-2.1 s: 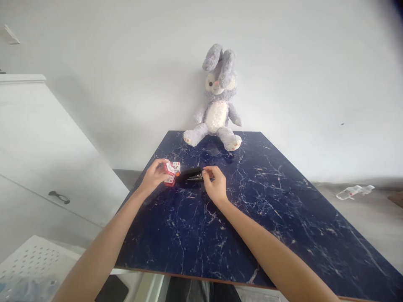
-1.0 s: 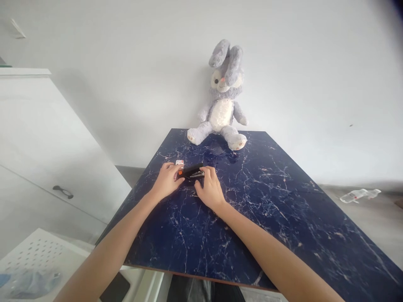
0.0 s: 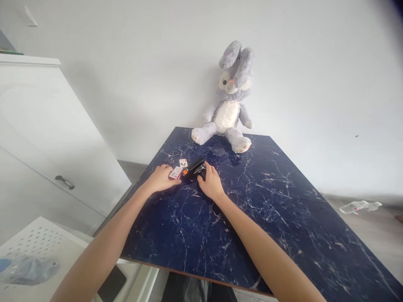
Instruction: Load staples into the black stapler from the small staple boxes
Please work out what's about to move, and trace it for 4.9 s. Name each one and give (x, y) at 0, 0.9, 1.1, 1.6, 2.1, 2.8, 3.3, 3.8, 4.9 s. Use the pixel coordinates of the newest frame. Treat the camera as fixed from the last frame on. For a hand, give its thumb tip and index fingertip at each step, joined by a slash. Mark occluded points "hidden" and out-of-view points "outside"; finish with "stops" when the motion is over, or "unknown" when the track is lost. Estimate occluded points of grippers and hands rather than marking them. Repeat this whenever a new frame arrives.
black stapler with orange button: (195, 170) (195, 169) (196, 168) (200, 172) (227, 199) (235, 196) (237, 185) (233, 182) (228, 183)
red and white staple box: (176, 173) (176, 175) (176, 175) (182, 184) (210, 207) (215, 240) stops
red and white staple box: hidden (175, 159) (176, 158) (190, 169) (216, 189) (199, 209) (200, 222) stops
small white box with black print: (183, 163) (183, 163) (183, 163) (193, 173) (200, 180) (213, 191) (217, 195) stops
left hand: (181, 180)/(175, 175) (175, 158)/(177, 153) (178, 159)/(177, 156) (192, 171)/(196, 163) (216, 180)/(219, 173) (211, 182)/(210, 186) (215, 187)/(216, 186) (211, 182)/(214, 176) (202, 180)/(214, 181)
right hand: (202, 176)/(204, 162) (202, 176)/(206, 162) (203, 176)/(206, 163) (206, 180)/(209, 160) (229, 202)/(223, 182) (243, 202)/(238, 192) (238, 188)/(237, 181) (238, 190)/(237, 182) (254, 184)/(255, 186)

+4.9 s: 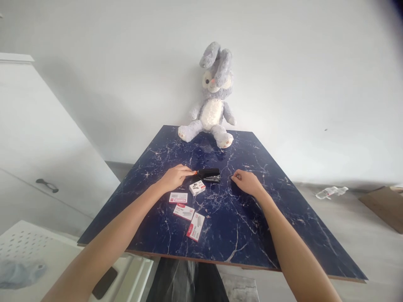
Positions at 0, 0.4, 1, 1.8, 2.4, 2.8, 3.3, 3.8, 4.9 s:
red and white staple box: (196, 226) (196, 226) (195, 235) (210, 174) (204, 179) (203, 178) (202, 175) (197, 172) (200, 172)
left hand: (186, 175)/(197, 175) (177, 167)/(187, 164) (182, 168)/(187, 168) (202, 180)/(206, 174) (196, 178)/(198, 173) (197, 174)/(194, 173) (193, 171)/(196, 173) (195, 179)/(195, 169) (198, 177)/(196, 165)
right hand: (234, 176)/(235, 177) (189, 201)/(175, 198) (191, 240)/(197, 226) (207, 182)/(214, 167) (207, 186)/(207, 175) (206, 185)/(207, 174) (212, 181)/(209, 174) (212, 179)/(210, 177) (214, 176)/(211, 177)

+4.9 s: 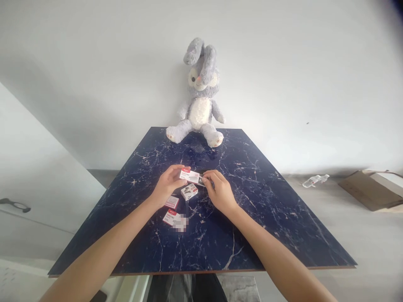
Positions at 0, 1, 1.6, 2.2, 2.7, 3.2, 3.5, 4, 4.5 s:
red and white staple box: (190, 175) (192, 176) (191, 176) (193, 178) (193, 178) (194, 181) (198, 201) (197, 210) (197, 210)
silver strip of staples: hidden hidden hidden hidden hidden hidden hidden (222, 183) (213, 177)
left hand: (188, 181)/(185, 168) (191, 184)/(186, 175) (191, 183)/(189, 170) (190, 182)/(191, 174) (189, 181)/(190, 173) (193, 187)/(194, 177) (193, 190)/(195, 188) (186, 180)/(188, 173) (186, 178)/(188, 173)
right hand: (206, 179)/(202, 180) (210, 172)/(212, 181) (212, 171)/(209, 179) (209, 173)/(211, 186) (211, 171)/(209, 180) (204, 179)/(200, 182) (222, 172)/(219, 169) (222, 183)/(220, 180) (213, 178)/(211, 175)

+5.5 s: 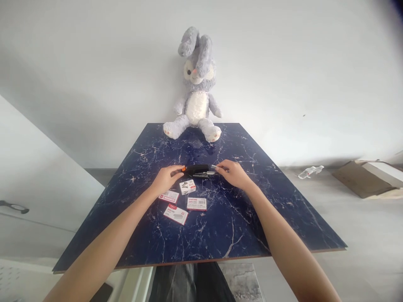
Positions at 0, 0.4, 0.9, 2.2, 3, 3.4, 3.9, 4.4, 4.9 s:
red and white staple box: (169, 196) (169, 196) (169, 196) (169, 196) (169, 196) (169, 196) (170, 197) (170, 198) (157, 196)
small white box with black print: (188, 187) (188, 187) (188, 187) (188, 187) (188, 187) (188, 187) (188, 187) (181, 179) (179, 184)
silver strip of staples: (214, 167) (217, 162) (198, 182) (210, 173) hidden hidden hidden hidden hidden
left hand: (183, 173)/(185, 167) (184, 173)/(188, 166) (198, 186)/(201, 180) (182, 170)/(185, 168) (184, 176)/(188, 167) (187, 176)/(188, 167) (196, 185)/(198, 172) (184, 185)/(183, 170) (166, 200)/(171, 189)
right hand: (217, 168)/(216, 171) (219, 163)/(218, 169) (201, 179)/(205, 188) (215, 173)/(213, 173) (211, 183)/(210, 164) (203, 181)/(207, 159) (204, 173)/(202, 163) (204, 211)/(199, 201) (195, 218)/(188, 210)

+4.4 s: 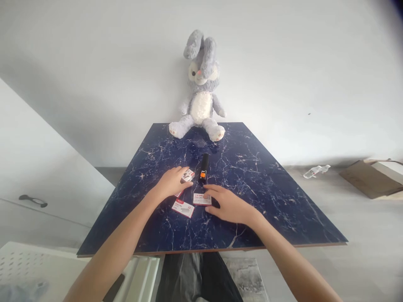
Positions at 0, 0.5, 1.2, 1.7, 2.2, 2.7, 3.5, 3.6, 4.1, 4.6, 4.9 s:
red and white staple box: (202, 199) (198, 199) (179, 193) (177, 188) (176, 188) (178, 185) (196, 171) stops
red and white staple box: (183, 208) (183, 208) (175, 198) (177, 195) (175, 194) (177, 192) (196, 178) stops
red and white staple box: (179, 192) (171, 189) (168, 187) (171, 190) (174, 194) (177, 197) (197, 181) stops
small white box with black print: (188, 176) (186, 181) hidden hidden hidden (192, 170) (198, 161) stops
left hand: (190, 182)/(189, 168) (173, 195)/(178, 186) (172, 199)/(174, 174) (171, 202)/(172, 170) (176, 201)/(177, 171) (180, 199)/(179, 171) (198, 184)/(197, 159) (197, 184)/(196, 160) (196, 183)/(195, 162) (199, 183)/(194, 162) (199, 181)/(194, 163)
right hand: (209, 206)/(204, 196) (201, 212)/(195, 204) (178, 205)/(178, 190) (175, 201)/(174, 186) (179, 199)/(175, 183) (191, 176)/(192, 169) (206, 165)/(205, 165) stops

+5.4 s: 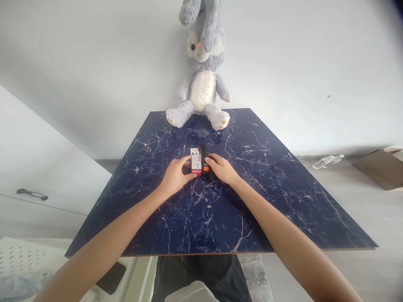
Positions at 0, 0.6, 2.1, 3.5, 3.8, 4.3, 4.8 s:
black stapler with orange button: (205, 161) (205, 162) (280, 146) (279, 150) stops
red and white staple box: (196, 163) (197, 163) (271, 149) stops
red and white staple box: (196, 170) (196, 171) (269, 156) stops
red and white staple box: (196, 174) (196, 174) (268, 159) stops
small white box with black print: (195, 152) (195, 152) (263, 142) stops
left hand: (196, 174)/(193, 156) (196, 174)/(197, 160) (274, 163)/(261, 139) (209, 151)/(204, 159) stops
right hand: (207, 158)/(204, 156) (207, 158)/(204, 156) (283, 145)/(280, 147) (216, 150)/(219, 156) stops

